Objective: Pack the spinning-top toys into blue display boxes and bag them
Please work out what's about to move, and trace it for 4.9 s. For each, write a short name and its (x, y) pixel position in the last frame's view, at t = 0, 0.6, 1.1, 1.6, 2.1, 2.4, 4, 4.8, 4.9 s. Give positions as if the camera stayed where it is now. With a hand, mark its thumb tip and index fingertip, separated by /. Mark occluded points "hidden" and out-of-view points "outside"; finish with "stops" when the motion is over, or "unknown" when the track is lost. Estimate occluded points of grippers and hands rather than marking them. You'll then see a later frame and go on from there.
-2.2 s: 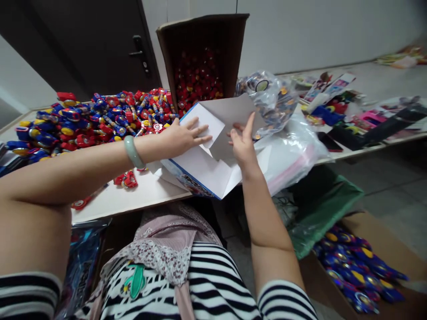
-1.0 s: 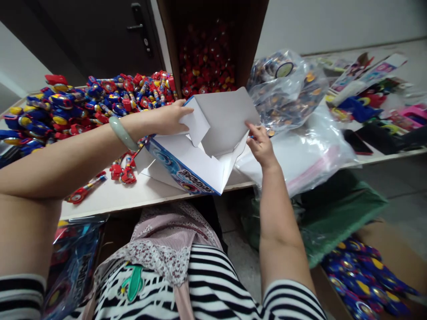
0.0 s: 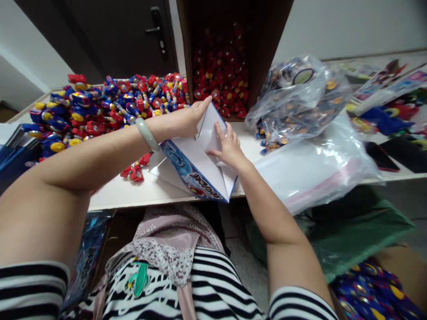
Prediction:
blue cardboard display box: (200, 156) (200, 156) (194, 145) (188, 134) (168, 141) (172, 144) (155, 151) stops
red spinning-top toy: hidden hidden hidden hidden hidden hidden (128, 176) (156, 125) (161, 123)
red spinning-top toy: hidden hidden hidden hidden hidden hidden (123, 168) (144, 136) (147, 136)
left hand: (199, 129)/(211, 96) (189, 173)/(187, 159) unknown
right hand: (210, 152)/(216, 122) (202, 148)/(219, 120) unknown

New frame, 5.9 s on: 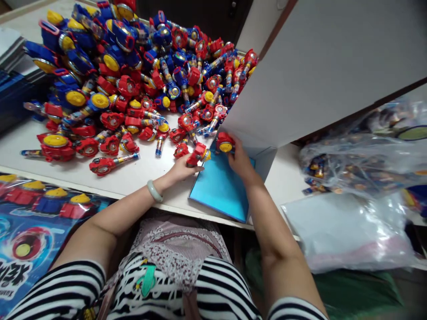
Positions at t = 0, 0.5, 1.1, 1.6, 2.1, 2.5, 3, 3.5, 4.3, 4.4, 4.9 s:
red spinning-top toy: (197, 156) (244, 155) (222, 157) (225, 162) stops
red spinning-top toy: (181, 151) (181, 151) (182, 150) (195, 171) (230, 177) (228, 179) (223, 181) (218, 183) stops
red spinning-top toy: hidden hidden (185, 124) (185, 124) (185, 124) (185, 124) (217, 180) (228, 214) (254, 203) (238, 213) (300, 172)
small red toy with yellow cap: (162, 131) (162, 131) (162, 131) (162, 131) (162, 131) (162, 131) (162, 131) (162, 131) (162, 131) (160, 133) (157, 147)
left hand: (203, 168)/(196, 163) (195, 146)/(194, 141) (185, 159)/(187, 148) (195, 180)/(195, 161) (195, 143)/(198, 132) (186, 143)/(189, 135) (195, 203)/(191, 200) (205, 183)/(212, 170) (165, 149)/(161, 140) (160, 151)/(158, 141) (156, 164)/(153, 158)
right hand: (225, 152)/(229, 134) (226, 162)/(249, 147) (216, 167)/(226, 148) (187, 179)/(195, 149) (222, 184)/(235, 171) (223, 186)/(233, 172) (221, 204)/(246, 172) (230, 213)/(231, 202) (242, 209)/(263, 195) (234, 213)/(245, 197) (283, 179)/(319, 163)

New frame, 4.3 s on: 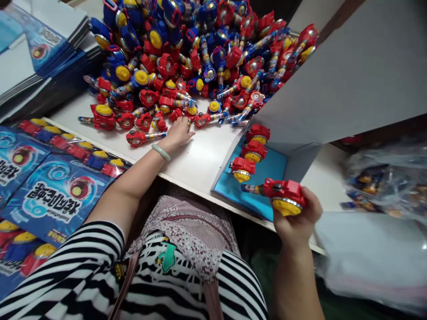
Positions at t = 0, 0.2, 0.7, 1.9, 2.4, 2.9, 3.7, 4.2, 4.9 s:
red spinning-top toy: (284, 196) (264, 203) (357, 169) (220, 142) (258, 206) (238, 196) (242, 197) stops
small red toy with yellow cap: (191, 112) (191, 116) (187, 128) (199, 147) stops
blue spinning-top toy: (214, 108) (214, 108) (214, 108) (214, 108) (218, 108) (209, 104) (315, 167) (323, 170) (291, 145)
blue spinning-top toy: hidden hidden hidden hidden hidden hidden (222, 58) (216, 74) (208, 97)
left hand: (192, 133)/(190, 124) (187, 134)/(186, 124) (182, 145)/(181, 139) (212, 162)/(213, 147) (221, 112)/(218, 102) (213, 110)/(211, 102) (227, 85)/(223, 82) unknown
right hand: (266, 203)/(297, 191) (256, 205)/(275, 189) (329, 176)/(390, 162) (211, 154)/(231, 121) (248, 203)/(258, 191) (234, 203)/(241, 190) (290, 173)/(343, 155) (296, 167)/(339, 162) (274, 155)/(289, 132)

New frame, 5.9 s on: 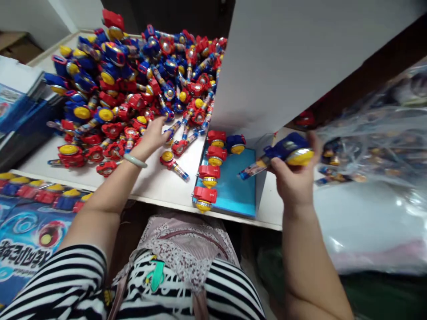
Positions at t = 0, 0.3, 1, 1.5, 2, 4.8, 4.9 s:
blue spinning-top toy: (291, 151) (250, 161) (244, 167) (235, 165) stops
blue spinning-top toy: hidden (169, 135) (151, 122) (250, 142) hidden (256, 153) (258, 149)
left hand: (175, 135)/(173, 123) (171, 141)/(166, 136) (145, 126)/(142, 118) (257, 140)/(247, 130) (184, 117)/(182, 118) unknown
right hand: (267, 158)/(304, 134) (238, 165)/(255, 151) (232, 171)/(246, 155) (246, 169)/(268, 121) unknown

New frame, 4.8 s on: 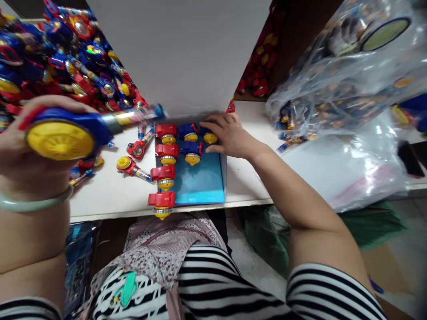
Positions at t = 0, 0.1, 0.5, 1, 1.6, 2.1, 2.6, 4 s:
blue spinning-top toy: hidden (127, 143) (226, 145) (215, 153) (210, 149) stops
blue spinning-top toy: hidden hidden hidden hidden (114, 99) (110, 89) (93, 113) (199, 179)
right hand: (205, 142)/(204, 119) (206, 142)/(204, 107) (216, 157)/(224, 129) (216, 159)/(212, 143) (221, 160)/(224, 143) (204, 165)/(196, 156) (133, 144)/(105, 129) (197, 181)/(200, 166)

